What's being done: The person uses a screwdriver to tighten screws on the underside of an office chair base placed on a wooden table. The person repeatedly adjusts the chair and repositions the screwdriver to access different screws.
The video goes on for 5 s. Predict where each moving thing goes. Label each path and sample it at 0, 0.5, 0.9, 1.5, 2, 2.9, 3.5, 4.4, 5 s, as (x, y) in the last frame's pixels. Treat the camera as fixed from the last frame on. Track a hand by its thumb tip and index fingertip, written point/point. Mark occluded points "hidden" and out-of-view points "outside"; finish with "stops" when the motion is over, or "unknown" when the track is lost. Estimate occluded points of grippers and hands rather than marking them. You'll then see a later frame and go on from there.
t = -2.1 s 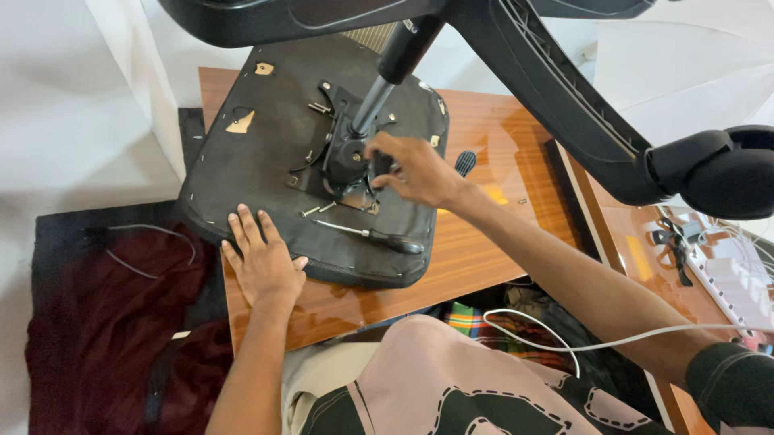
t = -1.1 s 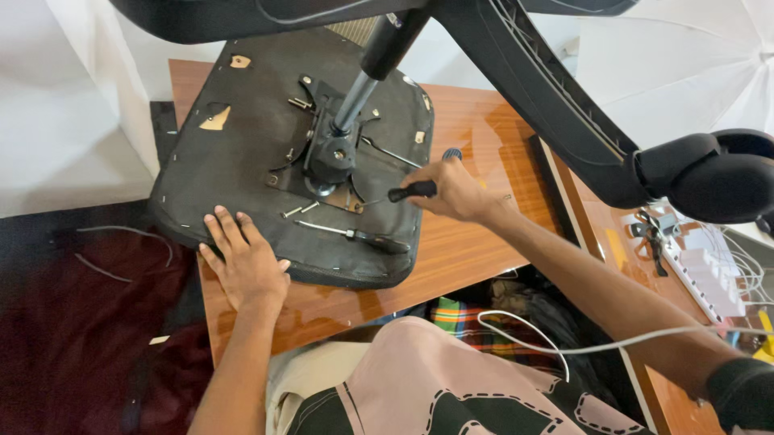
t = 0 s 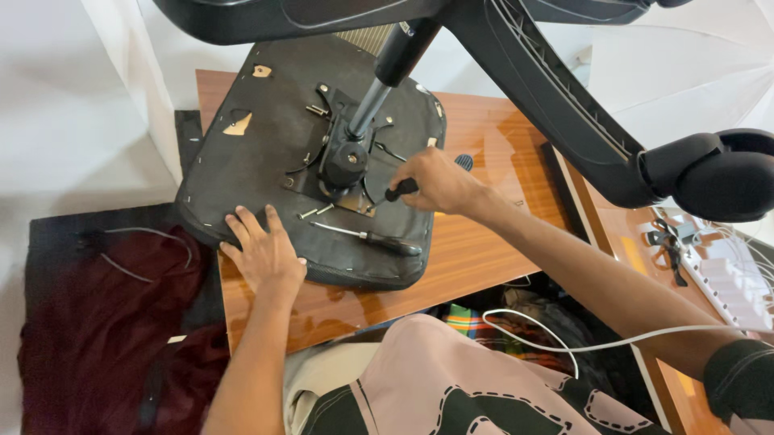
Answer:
screwdriver with slim black handle: (394, 193) (407, 197) (414, 197) (421, 207) (419, 212) stops
screwdriver with thick black handle: (368, 236) (368, 236) (368, 236) (368, 236) (368, 236) (371, 233) (381, 239) (415, 226) (414, 233)
silver bolt: (307, 214) (307, 214) (307, 214) (307, 214) hidden hidden (312, 212) (341, 210) (330, 216)
left hand: (300, 264)/(263, 206) (295, 252)/(269, 175) (291, 254)/(270, 177) (289, 256)/(272, 179) (313, 221)/(284, 194) (294, 227)/(300, 217) (311, 223)/(307, 215) (338, 216)/(334, 208) (319, 239)/(315, 217)
right hand: (407, 196)/(397, 186) (420, 205)/(417, 194) (427, 204)/(424, 192) (443, 215)/(441, 197) (429, 235)/(437, 225) (404, 263)/(395, 236) (417, 260)/(406, 233) (431, 268)/(428, 243) (433, 270)/(429, 246)

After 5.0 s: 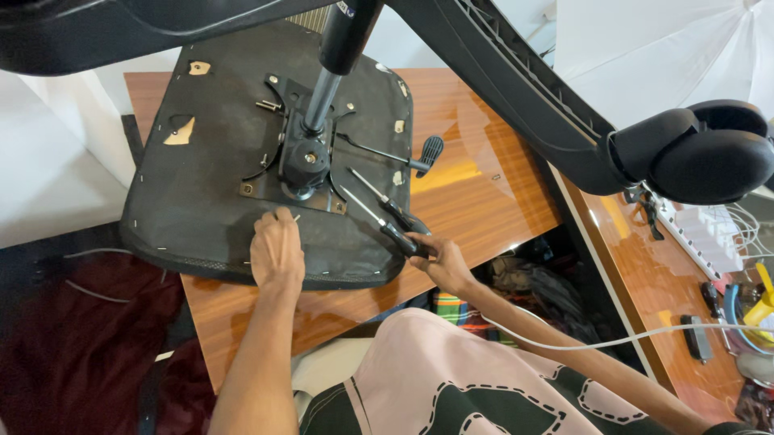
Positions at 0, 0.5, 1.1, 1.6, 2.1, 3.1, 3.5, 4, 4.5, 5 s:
screwdriver with thick black handle: (386, 226) (395, 227) (414, 189) (394, 188) (392, 186) (376, 177) (363, 167) (368, 178) stops
silver bolt: (295, 219) (304, 224) (339, 206) stops
left hand: (289, 243)/(281, 220) (300, 239)/(296, 221) (338, 207)/(340, 203) (338, 209)/(338, 207) (338, 206)/(337, 203) (339, 207)/(337, 201) (342, 205)/(337, 205) (347, 210)/(339, 207) (342, 205)/(336, 198) (338, 207)/(335, 202)
right hand: (412, 261)/(406, 236) (424, 250)/(418, 232) (452, 202)/(443, 187) (429, 189)/(427, 174) (433, 193)/(421, 175) (382, 177)/(393, 158) (371, 172)/(368, 149) (374, 168)/(396, 156) (371, 166)/(388, 152) (374, 165)/(390, 153)

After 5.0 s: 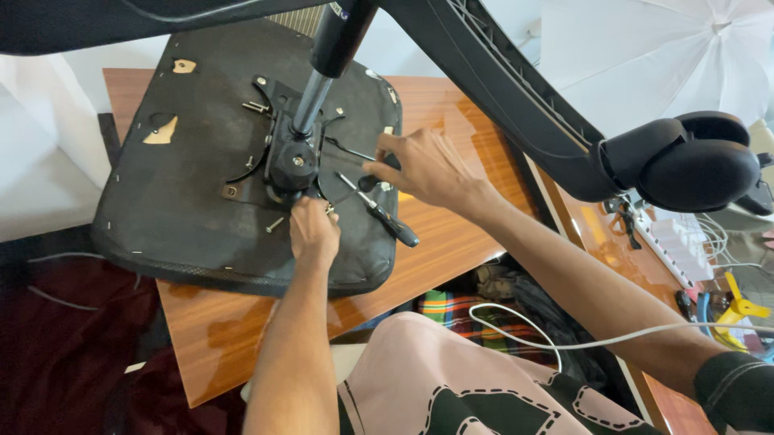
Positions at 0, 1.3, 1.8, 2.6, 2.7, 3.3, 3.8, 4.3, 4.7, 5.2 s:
left hand: (332, 215)/(328, 210) (330, 253)/(328, 214) (338, 261)/(328, 213) (336, 267)/(328, 214) (336, 266)/(327, 214) (334, 268)/(325, 214) (332, 267)/(324, 215) (330, 267)/(323, 216) (331, 268)/(323, 217) (324, 264)/(324, 219)
right hand: (372, 175)/(388, 163) (372, 185)/(368, 147) (366, 183)/(370, 155) (366, 158)/(382, 154) (364, 171)/(372, 152) (364, 185)/(367, 159) (371, 184)/(368, 156) (362, 178)/(360, 145) (359, 178)/(359, 139) (366, 182)/(373, 152)

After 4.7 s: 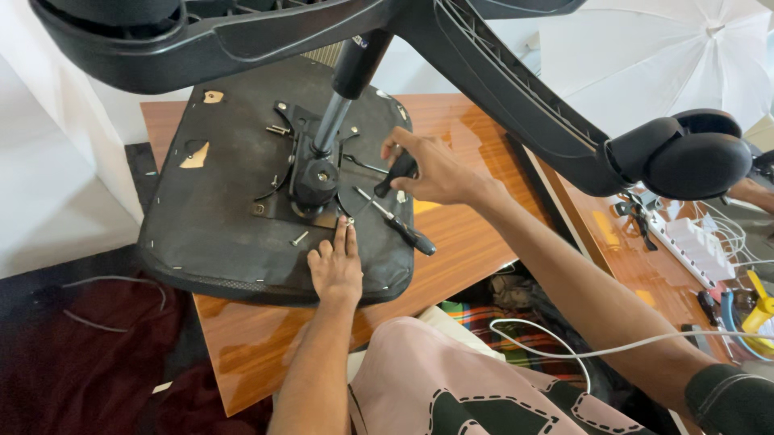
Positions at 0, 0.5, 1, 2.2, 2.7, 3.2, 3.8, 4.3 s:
right hand: (387, 186)/(387, 152) (392, 190)/(398, 163) (383, 191)/(399, 162) (374, 192)/(407, 142) (379, 196)/(408, 152) (377, 192)/(399, 145) (373, 199)/(405, 151) (376, 196)/(403, 150)

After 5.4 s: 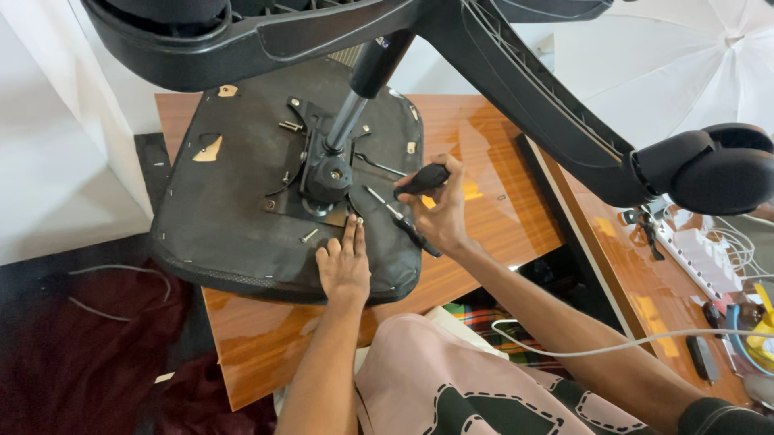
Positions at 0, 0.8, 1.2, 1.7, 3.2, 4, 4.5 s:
screwdriver with thick black handle: (402, 192) (393, 194) (390, 192) (393, 193) (390, 194) (387, 186) (399, 189)
left hand: (363, 272)/(356, 223) (359, 269)/(357, 223) (353, 263)/(357, 223) (354, 268)/(358, 225) (353, 264)/(357, 223) stops
right hand: (402, 195)/(431, 162) (392, 200)/(415, 161) (377, 200)/(411, 153) (390, 198)/(415, 152) (388, 199)/(412, 153) (398, 175)/(402, 145) (409, 175)/(423, 165)

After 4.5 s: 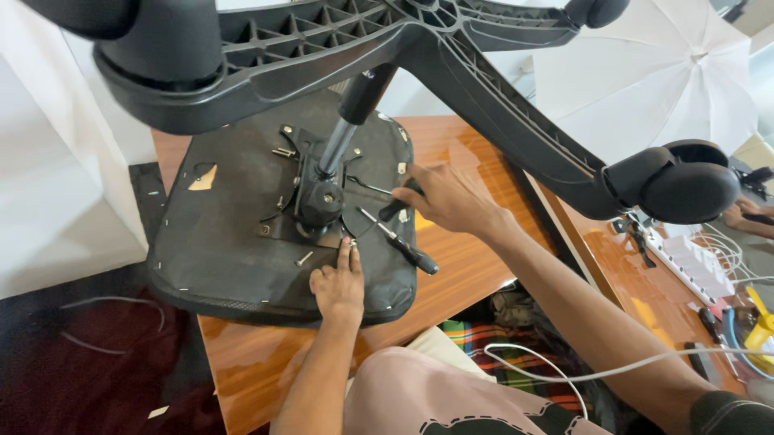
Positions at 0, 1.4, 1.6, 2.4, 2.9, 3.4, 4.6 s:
right hand: (398, 198)/(411, 187) (390, 206)/(401, 193) (396, 206)/(395, 185) (389, 202)/(402, 190) (394, 211)/(397, 183) (397, 220)/(397, 191) (390, 207)/(394, 181)

